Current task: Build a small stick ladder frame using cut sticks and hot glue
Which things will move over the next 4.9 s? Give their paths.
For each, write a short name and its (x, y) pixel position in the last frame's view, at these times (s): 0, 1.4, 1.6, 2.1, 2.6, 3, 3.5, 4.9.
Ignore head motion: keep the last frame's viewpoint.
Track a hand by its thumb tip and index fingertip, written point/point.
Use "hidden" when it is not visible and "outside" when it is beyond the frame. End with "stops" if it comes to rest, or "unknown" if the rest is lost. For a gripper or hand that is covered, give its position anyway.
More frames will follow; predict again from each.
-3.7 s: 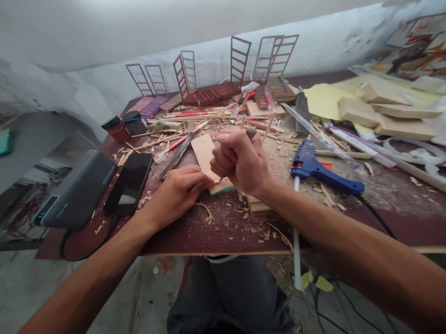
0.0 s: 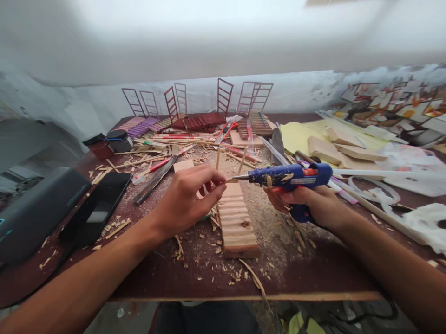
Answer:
blue hot glue gun: (294, 178) (314, 173) (332, 164) (318, 170) (304, 183) (300, 186) (297, 187) (334, 176)
left hand: (223, 186)/(225, 188) (222, 185)/(225, 183) (220, 185)/(224, 184) (224, 189)/(232, 186) (227, 190)/(234, 188) (228, 191)/(236, 189) (231, 193)/(232, 195) (227, 192)/(230, 182)
right hand: (280, 196)/(279, 199) (292, 191)/(295, 196) (306, 183)/(308, 189) (297, 187)/(299, 193) (285, 200)/(287, 204) (283, 204)/(286, 206) (279, 206)/(283, 209) (304, 188)/(304, 189)

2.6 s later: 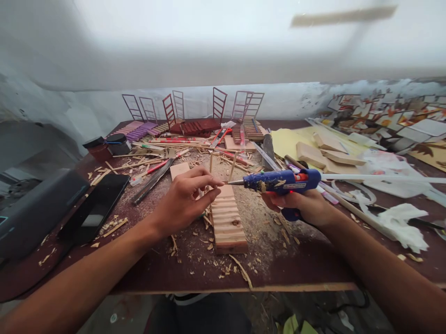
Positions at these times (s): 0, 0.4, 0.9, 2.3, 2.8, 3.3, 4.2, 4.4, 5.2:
blue hot glue gun: (286, 184) (283, 186) (281, 187) (313, 177) (302, 195) (291, 192) stops
short thin wooden stick: (220, 185) (221, 187) (220, 187) (214, 186) (209, 182) (206, 177) (203, 165) (215, 154) (220, 173)
left hand: (218, 190)/(225, 189) (219, 191)/(227, 189) (222, 193)/(223, 195) (219, 192)/(221, 183) (217, 185)/(198, 167) (211, 178)/(190, 165) (202, 166)/(180, 162) (189, 159)/(173, 155) (204, 176)/(217, 150)
right hand: (270, 199)/(272, 203) (268, 203)/(271, 205) (266, 205)/(269, 207) (287, 189)/(289, 190) (307, 203)/(298, 189) (235, 183)/(242, 184) (211, 164)/(214, 172) (222, 169)/(224, 176) (230, 177)/(228, 183)

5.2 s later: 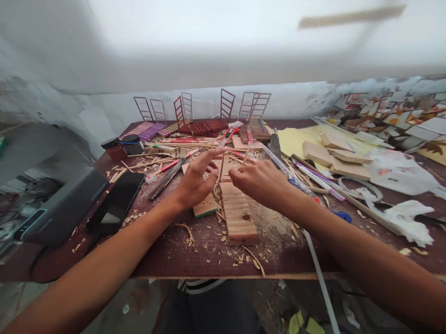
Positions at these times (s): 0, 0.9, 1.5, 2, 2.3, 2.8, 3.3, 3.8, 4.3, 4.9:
left hand: (216, 174)/(229, 150) (215, 170)/(229, 152) (215, 169)/(229, 152) (218, 177)/(226, 146) (221, 177)/(231, 151) (222, 175)/(233, 153) (223, 176)/(228, 169) (224, 175)/(227, 174) stops
right hand: (240, 175)/(238, 181) (237, 177)/(235, 182) (239, 175)/(237, 182) (237, 176)/(236, 182) (237, 175)/(234, 180) (234, 173)/(236, 179) (238, 155)/(239, 157) (238, 154)/(239, 158) (238, 153)/(252, 166) (236, 153)/(251, 166)

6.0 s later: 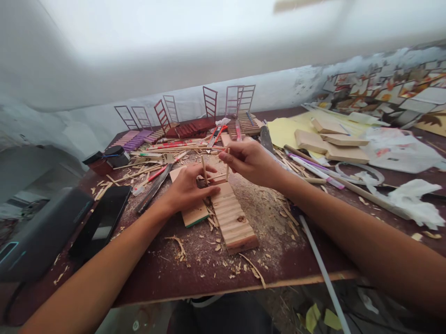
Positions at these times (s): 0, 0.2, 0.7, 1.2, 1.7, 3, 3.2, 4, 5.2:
left hand: (218, 188)/(217, 174) (219, 185)/(218, 176) (217, 184)/(216, 179) (218, 183)/(217, 175) (210, 184)/(210, 178) (215, 183)/(212, 179) (217, 180)/(218, 178) (214, 179)/(217, 178) (218, 179)/(218, 176)
right hand: (218, 155)/(235, 166) (217, 160)/(236, 168) (217, 160)/(236, 170) (217, 162)/(236, 170) (219, 162)/(235, 170) (219, 164)/(231, 175) stops

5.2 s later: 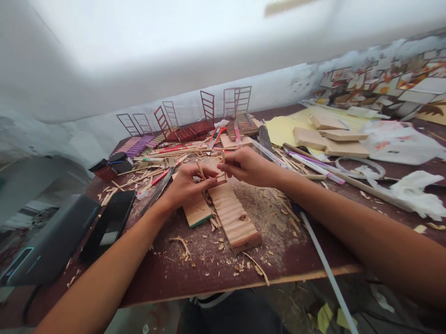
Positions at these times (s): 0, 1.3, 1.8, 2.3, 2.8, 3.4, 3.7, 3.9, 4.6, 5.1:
left hand: (218, 180)/(219, 177) (217, 176)/(218, 173) (207, 161)/(206, 155) (228, 156)/(226, 149) (222, 156)/(220, 154) (219, 155)/(217, 150) (218, 155)/(216, 153) (218, 155)/(216, 154) (216, 154)/(214, 152) (216, 153)/(216, 148)
right hand: (217, 166)/(231, 175) (218, 169)/(233, 175) (222, 170)/(231, 174) (231, 173)/(230, 180) (230, 179)/(229, 183) (234, 179)/(236, 185) (235, 181)/(238, 184) (234, 181)/(236, 184) (230, 183)/(233, 186) (232, 180)/(232, 183)

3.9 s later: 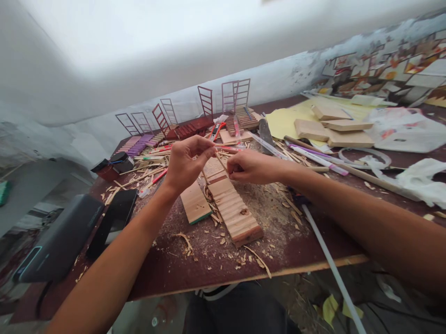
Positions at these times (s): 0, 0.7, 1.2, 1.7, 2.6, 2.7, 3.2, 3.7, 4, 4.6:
left hand: (217, 151)/(215, 149) (215, 149)/(212, 148) (215, 149)/(215, 143) (212, 148)/(212, 140) (210, 147)/(210, 140) (209, 146)/(211, 140) (207, 145)/(207, 142) (207, 145)/(204, 143) (207, 146)/(206, 144) (210, 147)/(210, 145)
right hand: (235, 177)/(236, 179) (230, 178)/(234, 181) (233, 176)/(233, 178) (233, 174)/(231, 179) (230, 169)/(231, 174) (232, 168)/(232, 173) (222, 174)/(229, 176) (225, 172)/(225, 177) (224, 171)/(225, 177) (235, 170)/(237, 176)

